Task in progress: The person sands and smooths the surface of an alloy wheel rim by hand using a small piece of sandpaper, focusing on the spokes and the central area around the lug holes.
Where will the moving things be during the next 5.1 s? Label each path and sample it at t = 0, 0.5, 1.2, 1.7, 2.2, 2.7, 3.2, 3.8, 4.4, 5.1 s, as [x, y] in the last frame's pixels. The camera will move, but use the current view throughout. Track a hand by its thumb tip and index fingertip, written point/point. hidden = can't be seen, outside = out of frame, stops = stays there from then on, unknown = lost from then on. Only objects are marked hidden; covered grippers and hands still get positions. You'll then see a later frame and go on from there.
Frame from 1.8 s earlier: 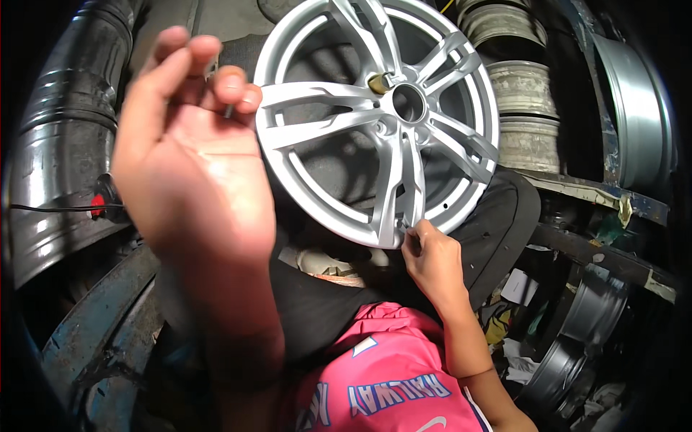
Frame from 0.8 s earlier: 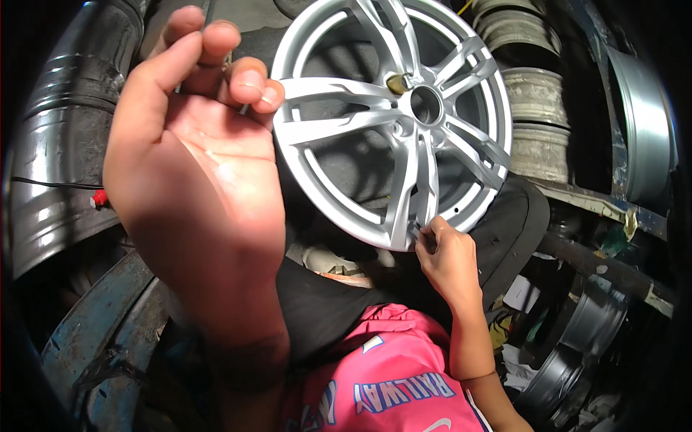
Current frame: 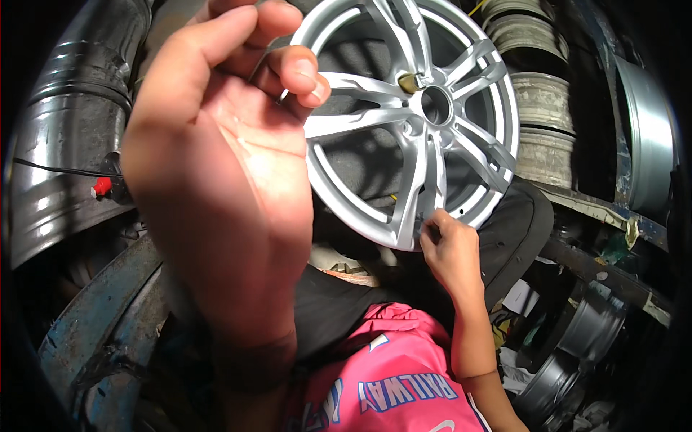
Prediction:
silver alloy wheel rim: [435, 105] [435, 105] [435, 105] [435, 105] [435, 105] [435, 105] [435, 105] [435, 105] [493, 113] [460, 110]
small gray sandpaper piece with yellow backing: [426, 227] [426, 221] [428, 226] [426, 224] [423, 230] [424, 227] [429, 228] [525, 195] [505, 134] hidden
left hand: [218, 22]/outside [266, 23]/outside [277, 26]/outside [271, 28]/outside [269, 28]/outside [300, 19]/outside [273, 11]/[306, 4] [422, 259]/[410, 225] [433, 279]/[396, 227] [394, 276]/[386, 231]
right hand: [427, 236]/[433, 233] [428, 227]/[433, 226] [429, 232]/[435, 229] [427, 231]/[433, 230] [431, 239]/[437, 237] [423, 235]/[433, 233] [425, 227]/[434, 229] [527, 203]/[529, 195] [510, 143]/[508, 139] [431, 122]/[425, 112]

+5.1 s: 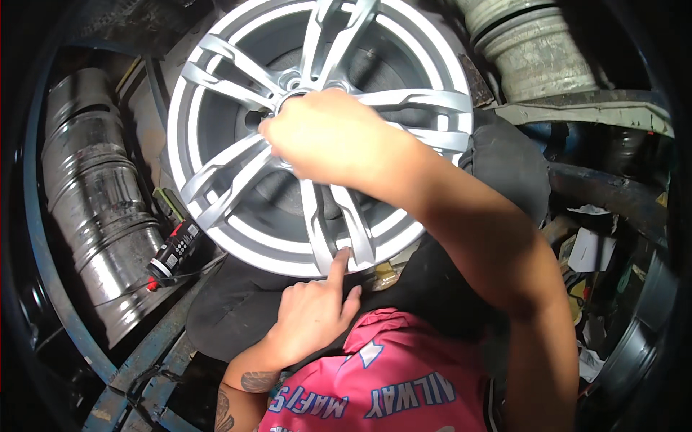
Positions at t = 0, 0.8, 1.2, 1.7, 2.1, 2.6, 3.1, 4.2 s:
silver alloy wheel rim: [301, 112] [299, 115] [322, 107] [332, 116] [336, 119] [336, 115] [327, 118] [324, 120]
small gray sandpaper piece with yellow backing: hidden hidden [424, 121] [446, 68] [412, 248] [413, 240] [409, 241] [414, 244]
left hand: [353, 294]/[338, 251] [202, 181]/[202, 182] [221, 163]/[215, 147] [279, 174]/[259, 183] [292, 175]/[273, 175] [283, 181]/[270, 160] [285, 205]/[272, 167] [281, 207]/[273, 173]
right hand: [290, 144]/[282, 137] [296, 120]/[294, 112] [434, 111]/[432, 114] [438, 54]/[436, 55] [423, 252]/[426, 244] [415, 250]/[427, 249] [416, 247]/[423, 245] [416, 251]/[422, 250]

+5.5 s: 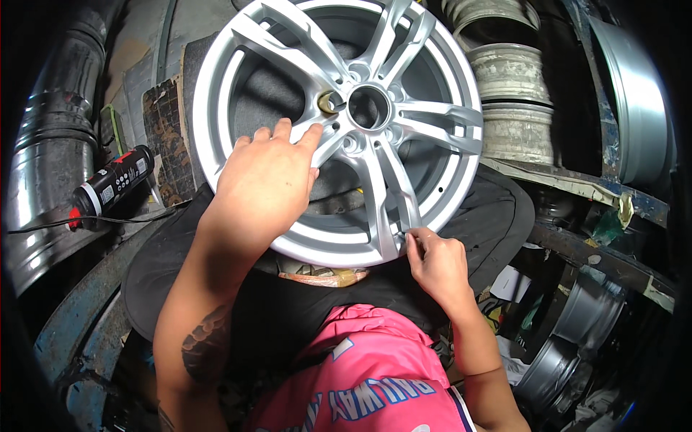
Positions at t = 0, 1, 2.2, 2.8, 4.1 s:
silver alloy wheel rim: [368, 107] hidden [372, 106] [375, 108] [383, 100]
small gray sandpaper piece with yellow backing: [403, 234] [405, 236] hidden hidden [331, 160]
right hand: [406, 241]/[411, 244] [408, 244]/[411, 242] [417, 274]/[401, 238] [422, 267]/[411, 247] [366, 159]/[357, 137]

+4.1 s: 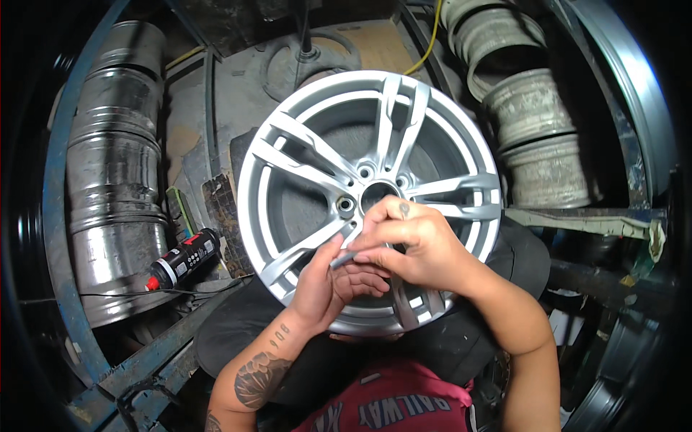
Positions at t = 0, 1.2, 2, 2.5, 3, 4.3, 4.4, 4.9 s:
small gray sandpaper piece with yellow backing: [343, 259] [371, 270] [355, 232] [353, 226] [344, 234] [313, 252] stops
left hand: [338, 238]/[381, 262] [353, 271]/[349, 250] [341, 237]/[324, 222] [336, 233]/[322, 196] [346, 247]/[335, 221] outside outside outside
right hand: [367, 258]/[354, 245] [404, 280]/[389, 269] [378, 250]/[369, 188] [366, 260]/[357, 225] [365, 241]/[354, 225] [326, 258]/[326, 246] [323, 257]/[326, 246] [332, 260]/[339, 252]

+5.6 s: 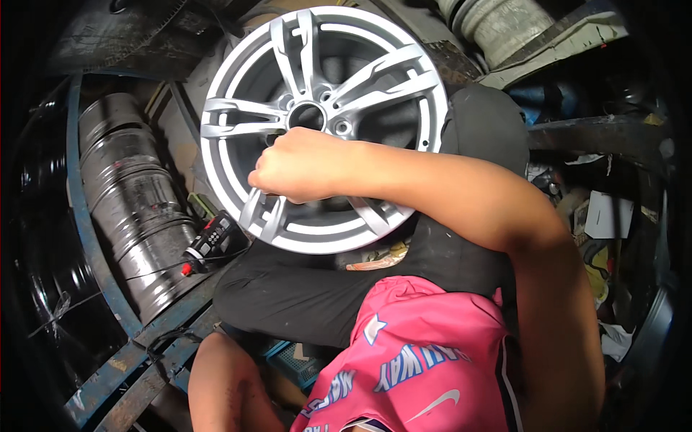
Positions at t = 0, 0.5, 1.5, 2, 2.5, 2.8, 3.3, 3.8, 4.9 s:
small gray sandpaper piece with yellow backing: hidden hidden hidden [240, 189] [265, 173] [270, 173] [275, 171] [263, 182] [258, 171]
left hand: outside outside [272, 406]/[261, 380] [138, 258]/[135, 227] [255, 174]/[251, 163] [263, 170]/[260, 157] [264, 167]/[261, 160] [253, 175]/[253, 167] [250, 177]/[244, 173]
right hand: [275, 188]/[273, 184] [281, 190]/[275, 188] [281, 201]/[280, 196] [256, 187]/[255, 177] [254, 159]/[255, 154] [266, 156]/[260, 151] [272, 153]/[270, 152] [257, 159]/[253, 158] [254, 168]/[251, 168]

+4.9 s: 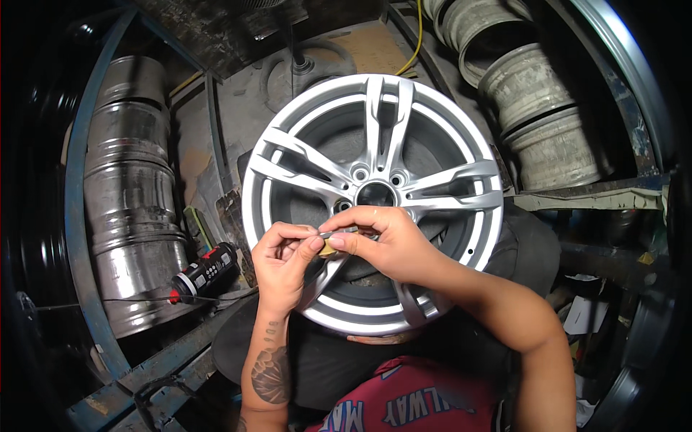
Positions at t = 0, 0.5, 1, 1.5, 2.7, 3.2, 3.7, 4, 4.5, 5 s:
small gray sandpaper piece with yellow backing: [330, 241] [336, 230] [339, 229] [384, 254] [395, 225] [439, 209] [451, 256] [434, 304] stops
left hand: [316, 242]/[308, 234] [317, 240]/[309, 222] [349, 253]/[330, 208] [395, 285]/[372, 233] [388, 228]/[382, 218] [433, 206]/[426, 194] [408, 190]/[396, 158] [331, 156]/[321, 135] [341, 166]/[345, 132] [341, 161]/[337, 144]
right hand: [332, 240]/[324, 235] [336, 233]/[332, 227] [340, 234]/[338, 231] [384, 256]/[386, 259] [407, 230]/[401, 222] [446, 219]/[432, 205] [453, 263]/[449, 253] [444, 317]/[441, 308] stops

